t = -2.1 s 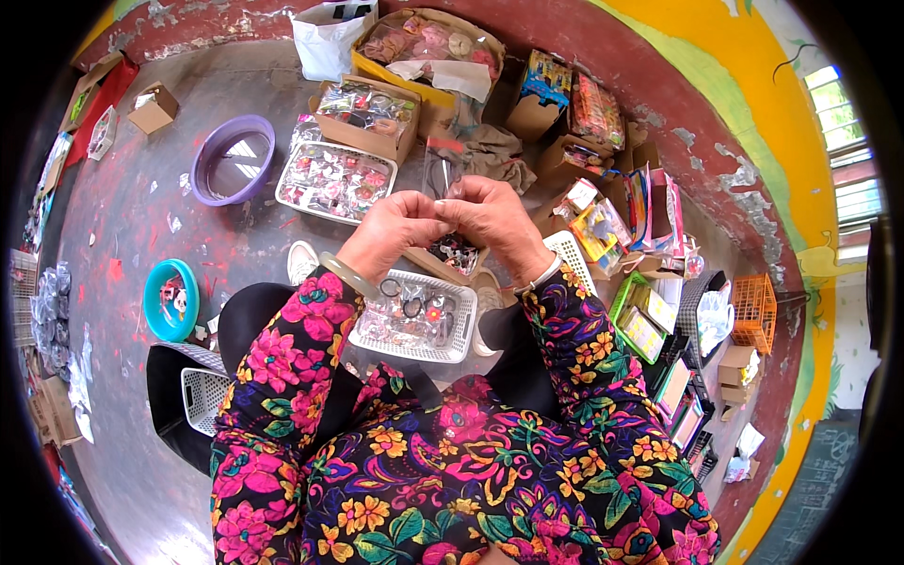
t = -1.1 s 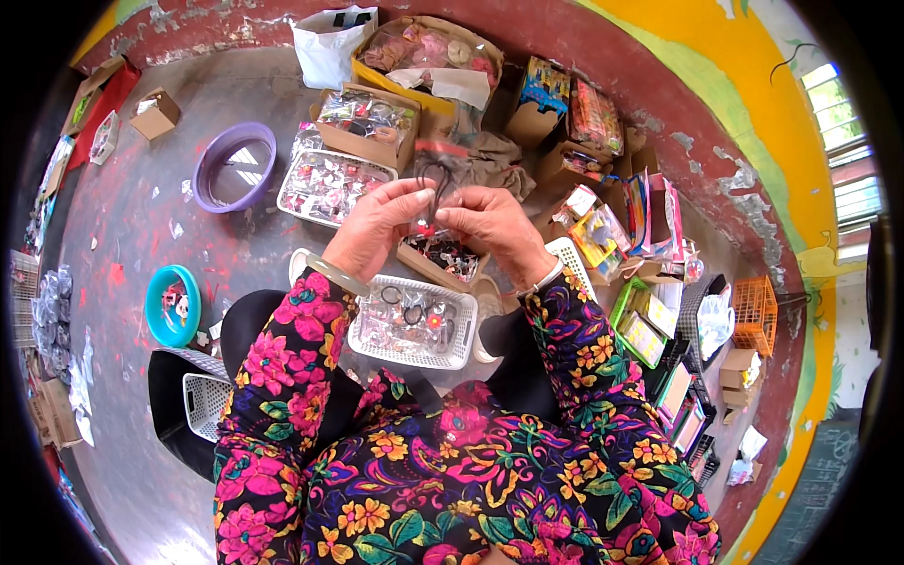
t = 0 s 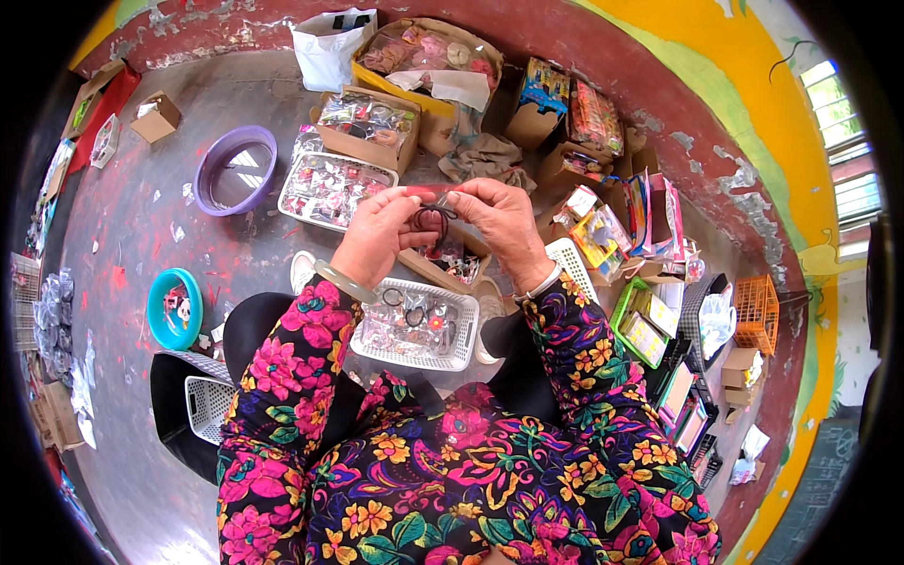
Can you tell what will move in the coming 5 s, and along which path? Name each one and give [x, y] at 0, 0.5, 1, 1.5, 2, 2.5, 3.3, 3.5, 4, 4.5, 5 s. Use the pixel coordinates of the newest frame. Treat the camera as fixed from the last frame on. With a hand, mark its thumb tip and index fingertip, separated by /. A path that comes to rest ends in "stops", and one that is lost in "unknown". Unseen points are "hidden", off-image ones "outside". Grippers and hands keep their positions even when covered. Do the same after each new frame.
thin red adhesive backing strip: [428, 191] [429, 196] [438, 197] [437, 196] [439, 201] [442, 189] [428, 197] [431, 199] [438, 202] [446, 205] [496, 197]
left hand: [415, 200]/[431, 195] [429, 208]/[439, 198] [441, 224]/[447, 201] [438, 222]/[446, 204] [430, 217]/[439, 210] [424, 203]/[439, 200] [427, 203]/[443, 203] [435, 209]/[451, 210] [434, 221]/[442, 216] [433, 221]/[443, 210] [427, 202]/[444, 199]
right hand: [454, 196]/[450, 199] [452, 211]/[449, 193] [447, 224]/[444, 210] [446, 222]/[443, 212] [450, 219]/[453, 213] [456, 203]/[465, 183] [444, 206]/[443, 200] [446, 210]/[446, 205] [443, 225]/[447, 221] [458, 205]/[460, 205] [523, 193]/[520, 193]

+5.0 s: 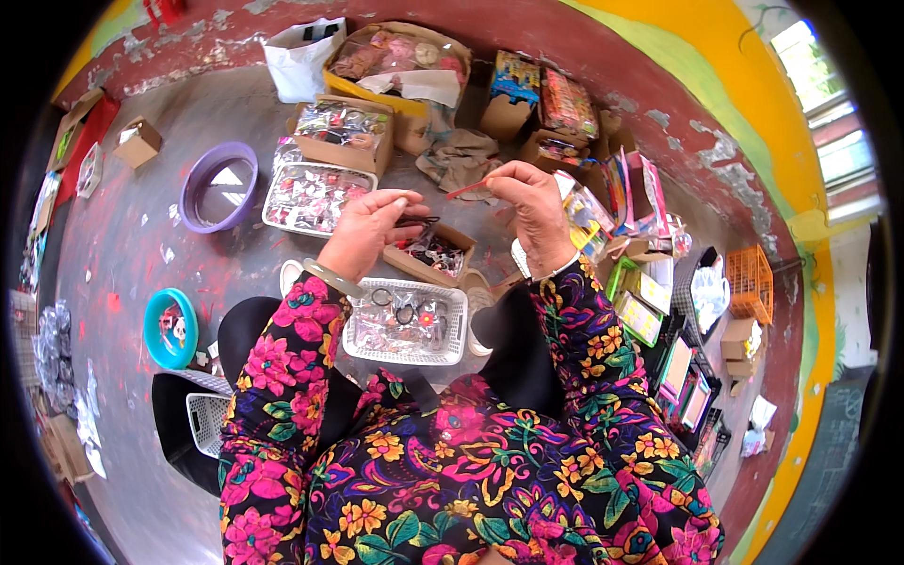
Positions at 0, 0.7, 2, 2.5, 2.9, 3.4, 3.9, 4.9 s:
small clear bag with black hair ties: [414, 223] [399, 218] [394, 221] [385, 223] [393, 226] [419, 226] [418, 224] [420, 237]
thin red adhesive backing strip: [468, 188] [585, 368] [563, 377] hidden hidden hidden hidden hidden
left hand: [401, 200]/[418, 196] [385, 198]/[399, 195] [387, 201]/[400, 199] [394, 203]/[407, 203] [388, 204]/[401, 202] [394, 201]/[415, 196] [401, 203]/[412, 196] [392, 210]/[409, 204]
right hand: [494, 182]/[491, 182] [594, 363]/[593, 363] [576, 382]/[572, 375] [570, 398]/[567, 385] [580, 365]/[578, 372] [473, 222]/[469, 194] [433, 202]/[429, 204] [443, 212]/[427, 206]

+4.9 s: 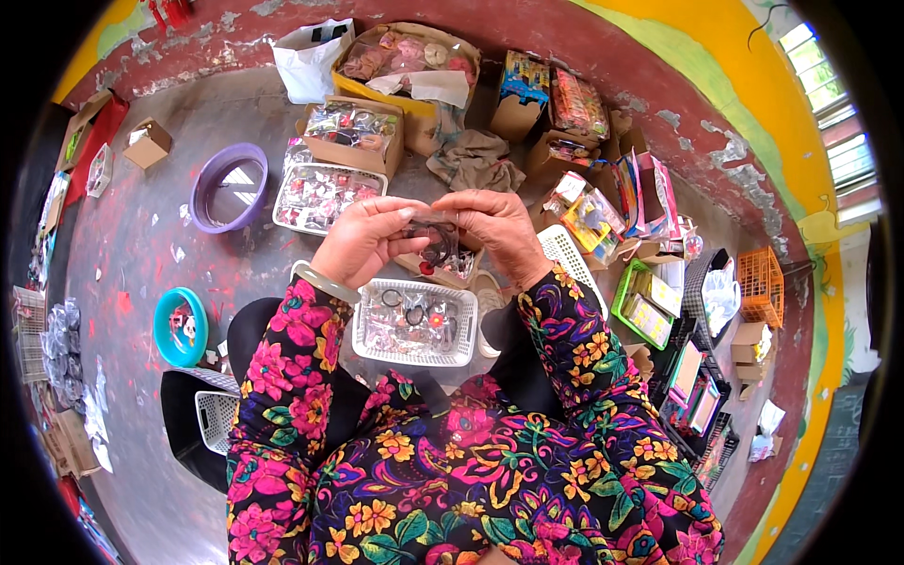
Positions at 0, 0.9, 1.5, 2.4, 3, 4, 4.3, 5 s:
left hand: [403, 213]/[420, 206] [411, 207]/[421, 204] [417, 208]/[422, 205] [433, 235]/[435, 210] [426, 231]/[429, 227] [414, 209]/[419, 209] [414, 208]/[421, 200] [428, 235]/[429, 230]
right hand: [455, 215]/[439, 209] [461, 212]/[442, 204] [443, 212]/[439, 210] [447, 228]/[450, 225] [452, 225]/[454, 226] [473, 183]/[465, 191] [461, 206]/[453, 207] [445, 226]/[442, 225]

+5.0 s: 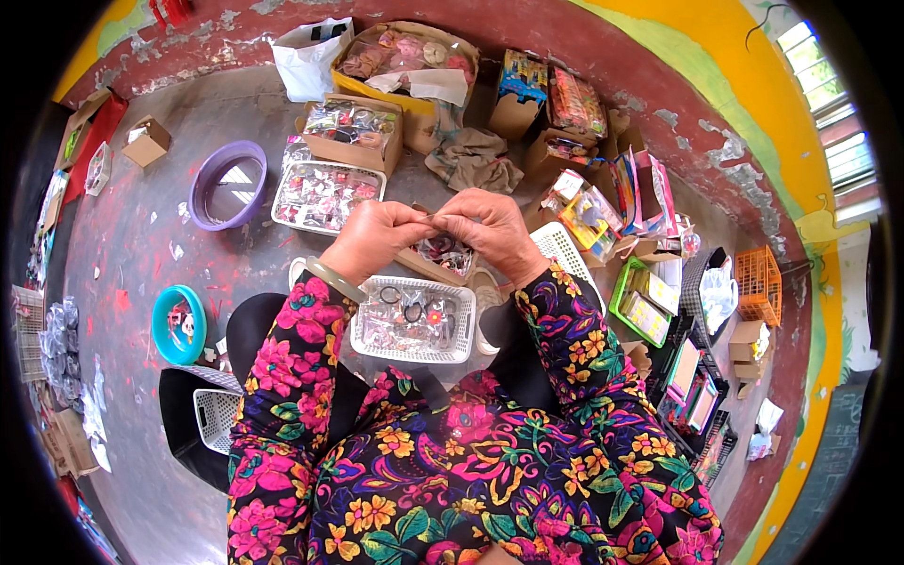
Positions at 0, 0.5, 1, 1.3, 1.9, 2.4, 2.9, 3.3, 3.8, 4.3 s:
small clear bag with black hair ties: [435, 233] [437, 229] [438, 223] [426, 206] [429, 188] [427, 200] [430, 193] [443, 226] [454, 226] [499, 231]
left hand: [427, 230]/[428, 226] [423, 214]/[426, 217] [421, 209]/[428, 213] [401, 194]/[412, 195] [387, 180]/[404, 179] [395, 184]/[407, 189] [406, 194]/[413, 191] [425, 214]/[426, 216] [426, 208]/[431, 207] [434, 212]/[439, 215]
right hand: [444, 222]/[441, 220] [453, 210]/[449, 211] [457, 197]/[450, 204] [471, 179]/[459, 179] [455, 198]/[451, 197] [453, 203]/[451, 203] [452, 199]/[455, 183] [453, 204]/[448, 206] [458, 199]/[452, 199] [482, 248]/[477, 225]

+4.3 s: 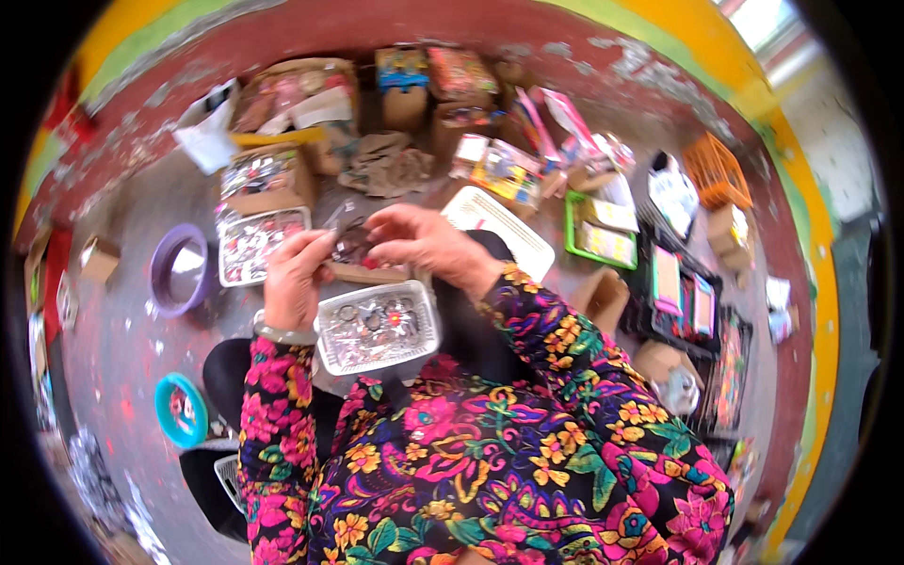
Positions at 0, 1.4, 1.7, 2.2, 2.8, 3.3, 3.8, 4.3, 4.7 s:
small clear bag with black hair ties: [350, 237] [399, 318] [407, 336] [397, 328] stops
stack of clear bags with red strips: [496, 234] [496, 234] [496, 234] [496, 234] [496, 234] [494, 241] [500, 240] [316, 228] [288, 260]
left hand: [321, 236]/[329, 236] [251, 266]/[263, 260] [267, 268]/[278, 263] [274, 259]/[287, 262] [280, 254]/[292, 275] [295, 253]/[306, 273] [311, 250]/[326, 268] [291, 241]/[303, 224] [274, 244]/[279, 231]
right hand: [375, 250]/[367, 229] [401, 314]/[404, 313] [408, 320]/[411, 320] [363, 223]/[375, 228] [527, 215]/[528, 214] [502, 242]/[506, 242] [502, 244]/[509, 235] [335, 222]/[334, 216] [316, 264]/[322, 278]

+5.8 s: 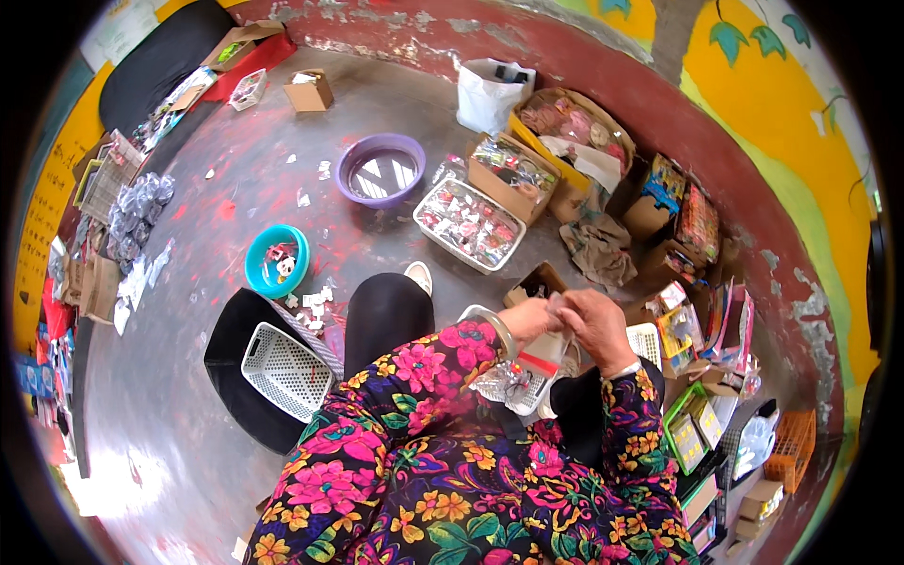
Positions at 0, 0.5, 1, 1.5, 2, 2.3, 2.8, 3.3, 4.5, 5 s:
stack of clear bags with red strips: [545, 343] [546, 315] [550, 314] [532, 291] [529, 283] [529, 277] [525, 283] [528, 280] stops
left hand: [570, 324]/[575, 318] [560, 304]/[567, 294] [559, 296]/[566, 289] [541, 276]/[548, 269] [537, 272]/[541, 263] [540, 270]/[543, 258] [535, 271]/[538, 262] [536, 271]/[542, 266] [548, 276]/[548, 262] [541, 269]/[548, 261]
right hand: [563, 313]/[568, 299] [561, 303]/[564, 290] [567, 291]/[569, 292] [551, 303]/[559, 311] [548, 304]/[559, 303] [539, 311]/[540, 320] [549, 307]/[555, 309] [551, 301]/[554, 302] [556, 295]/[547, 297] [552, 297]/[547, 296]

